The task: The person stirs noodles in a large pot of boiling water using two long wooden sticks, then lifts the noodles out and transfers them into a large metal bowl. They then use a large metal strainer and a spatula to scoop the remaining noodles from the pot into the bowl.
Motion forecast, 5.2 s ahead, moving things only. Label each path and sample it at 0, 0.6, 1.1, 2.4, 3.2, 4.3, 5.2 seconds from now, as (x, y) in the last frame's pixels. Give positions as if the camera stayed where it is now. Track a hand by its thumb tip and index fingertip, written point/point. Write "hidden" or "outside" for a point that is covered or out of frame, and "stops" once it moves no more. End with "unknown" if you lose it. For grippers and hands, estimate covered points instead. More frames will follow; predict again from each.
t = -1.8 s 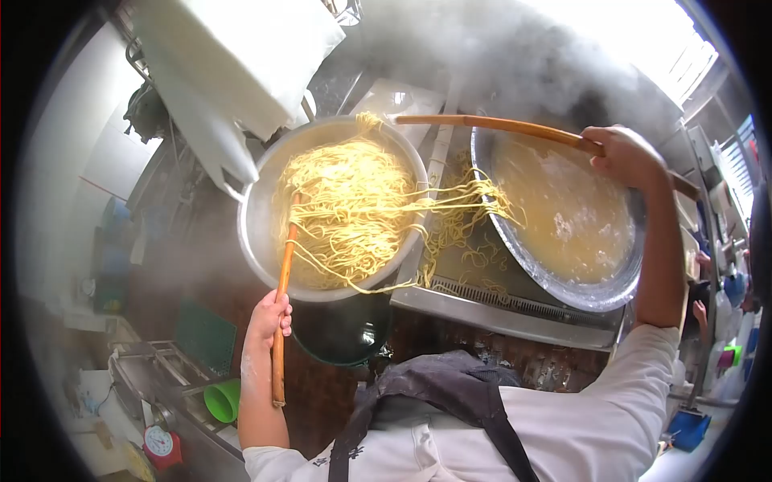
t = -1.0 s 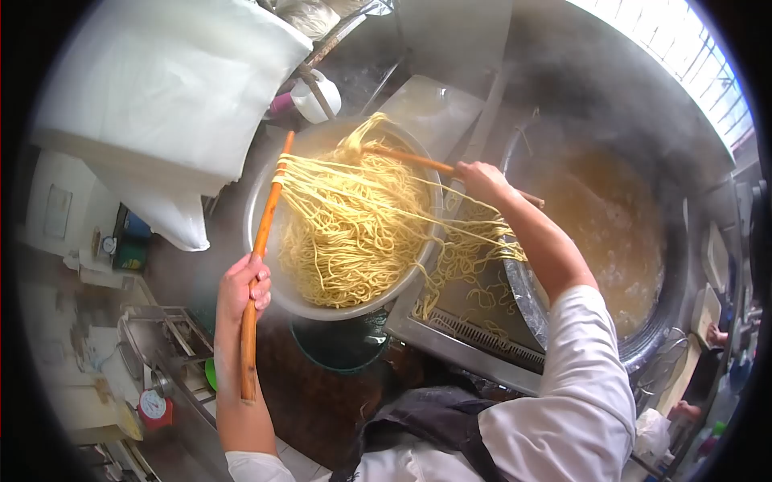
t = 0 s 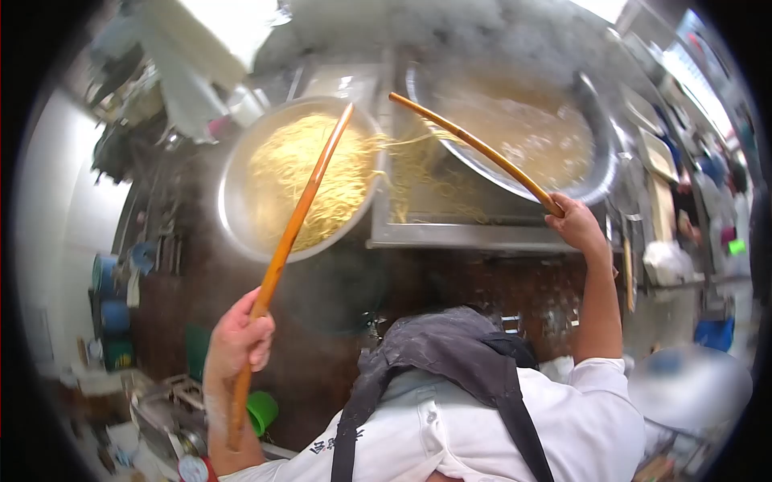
long wooden stick: (279, 263) (540, 264) (557, 236) (566, 229) stops
long wooden stick: (485, 149) (611, 291) (576, 225) stops
mesh strainer with wooden handle: (626, 235) (626, 235) (636, 218) (631, 212) (621, 204) stops
large strainer with metal handle: hidden (633, 238) (633, 238) (666, 228) (652, 171) (542, 136) (469, 140)
left hand: (270, 322)/(272, 287) (516, 296)/(512, 289) (560, 257)/(560, 231) (626, 261)/(623, 261) (618, 254)/(606, 242) (510, 256)/(506, 252) (455, 277)/(455, 271)
right hand: (551, 219)/(551, 199) (607, 311)/(607, 316) (629, 246)/(631, 241) (651, 272)/(654, 275) (653, 235)/(655, 229) (572, 161)/(570, 159) (503, 214)/(508, 211)

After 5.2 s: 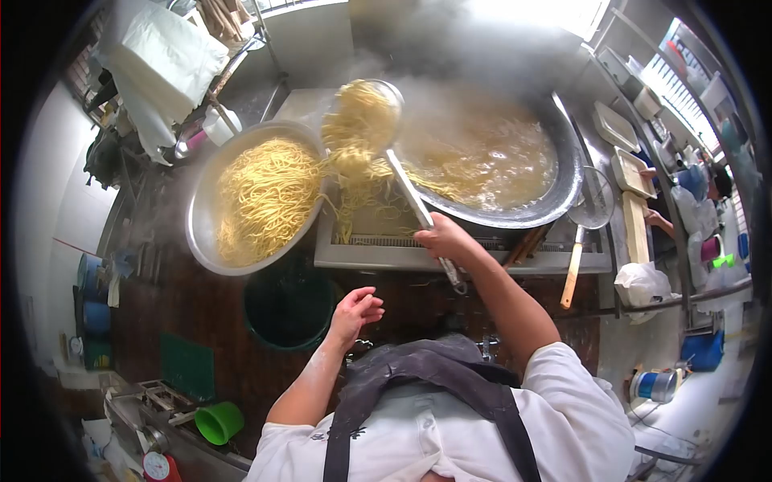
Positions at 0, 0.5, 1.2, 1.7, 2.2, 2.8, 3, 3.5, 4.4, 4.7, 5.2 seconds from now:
large strainer with metal handle: (394, 163) (429, 96) (484, 122) (442, 135) (406, 89) (477, 134) (535, 105) (499, 124) (364, 147) (485, 95) (544, 169)
left hand: (369, 295)/(373, 290) (368, 285)/(372, 280) (388, 285)/(388, 285) (410, 247)/(407, 246) (407, 252)/(405, 250) (407, 253)/(405, 251) (410, 248)/(407, 247) (403, 274)/(400, 272) (395, 275)/(395, 272) (381, 270)/(381, 267) (398, 268)/(398, 263)
right hand: (416, 235)/(423, 231) (461, 174)/(465, 163) (498, 149)/(500, 149) (459, 195)/(457, 194) (457, 162)/(453, 148) (536, 192)/(529, 170) (561, 162)/(563, 150) (510, 148)/(510, 148) (412, 222)/(416, 211) (502, 161)/(506, 158) (565, 210)/(564, 210)

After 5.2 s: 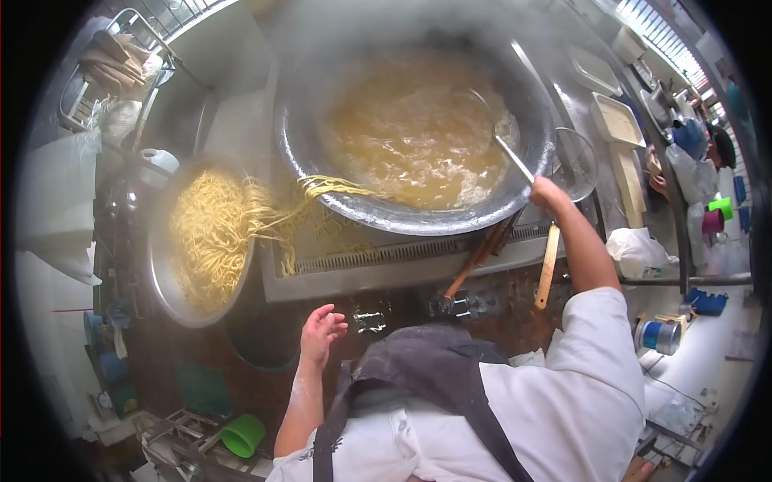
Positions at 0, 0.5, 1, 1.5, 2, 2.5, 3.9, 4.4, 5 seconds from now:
large strainer with metal handle: (504, 145) (449, 199) (388, 214) (219, 227) (503, 93) (437, 105) (508, 78) (458, 144) (402, 206)
left hand: (330, 315)/(332, 306) (332, 333)/(334, 324) (311, 347)/(313, 337) (306, 346)/(307, 335) (320, 330)/(322, 322) (331, 333)/(331, 327) (359, 285)/(357, 276) (337, 305)/(338, 294) (327, 328)/(329, 315)
right hand: (534, 193)/(533, 192) (475, 256)/(477, 253) (418, 286)/(427, 280) (306, 281)/(308, 269) (512, 163)/(525, 159) (450, 131)/(454, 133) (530, 118)/(532, 117) (494, 191)/(494, 186) (438, 276)/(444, 269)

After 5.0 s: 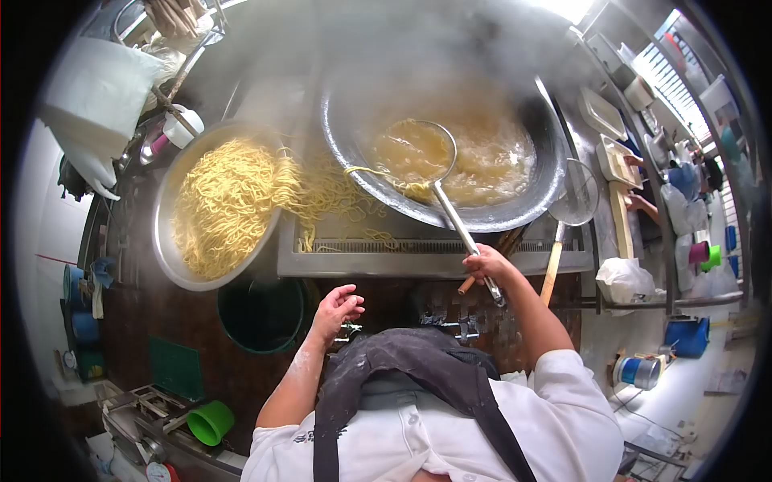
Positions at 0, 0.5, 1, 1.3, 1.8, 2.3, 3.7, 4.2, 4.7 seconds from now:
large strainer with metal handle: (440, 195) (321, 167) (476, 106) (541, 131) (435, 121) (340, 138) (434, 114) (515, 96) (514, 149)
left hand: (353, 298)/(354, 288) (341, 304)/(342, 293) (349, 294)/(348, 286) (362, 282)/(360, 276) (368, 293)/(364, 287) (378, 277)/(373, 269) (387, 281)/(381, 276) (393, 268)/(386, 263) (378, 272)/(373, 266)
right hand: (464, 263)/(470, 257) (367, 255)/(375, 240) (492, 180)/(500, 175) (539, 170)/(549, 170) (442, 164)/(446, 165) (386, 214)/(393, 206) (468, 165)/(465, 160) (543, 158)/(548, 150) (537, 190)/(536, 189)

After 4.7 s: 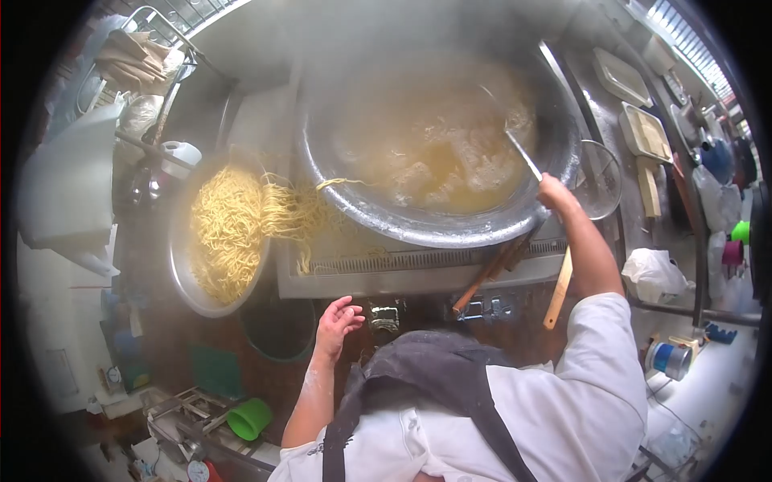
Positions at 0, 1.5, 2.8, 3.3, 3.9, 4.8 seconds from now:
large strainer with metal handle: (513, 140) (463, 124) (391, 172) (261, 187) (536, 95) (409, 216)
left hand: (351, 308)/(351, 299) (330, 338)/(333, 325) (347, 311)/(348, 299) (365, 298)/(365, 290) (349, 301)/(348, 291) (324, 327)/(329, 315)
right hand: (543, 188)/(542, 186) (491, 228)/(508, 217) (413, 246)/(419, 243) (354, 241)/(351, 230) (549, 141)/(552, 139) (430, 299)/(436, 292)

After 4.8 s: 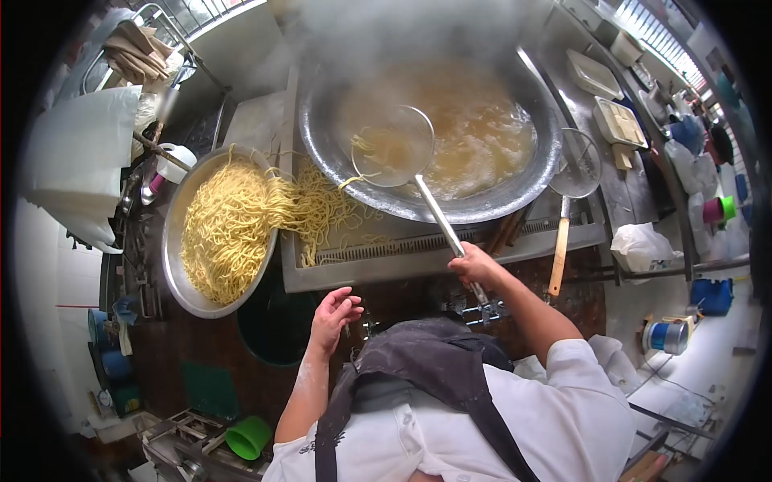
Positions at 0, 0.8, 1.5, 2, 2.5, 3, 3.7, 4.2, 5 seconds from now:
large strainer with metal handle: (423, 188) (498, 87) (434, 119) (362, 155) (441, 68) (496, 124) (433, 195) (285, 177) (541, 107)
single noodle strand: hidden hidden hidden hidden (377, 185) (377, 185) (377, 185) (377, 185) (392, 192)
left hand: (347, 300)/(350, 291) (350, 298)/(351, 289) (365, 284)/(364, 277) (378, 269)/(376, 263) (379, 265)/(377, 257) (376, 268)/(375, 261) (355, 308)/(356, 297) (368, 298)/(369, 288) (368, 209)/(373, 215)
right hand: (449, 265)/(453, 258) (509, 160)/(519, 150) (458, 166)/(462, 168) (397, 237)/(403, 227) (484, 144)/(486, 140) (524, 166)/(521, 167) (464, 272)/(468, 265) (381, 246)/(380, 231) (550, 163)/(558, 161)

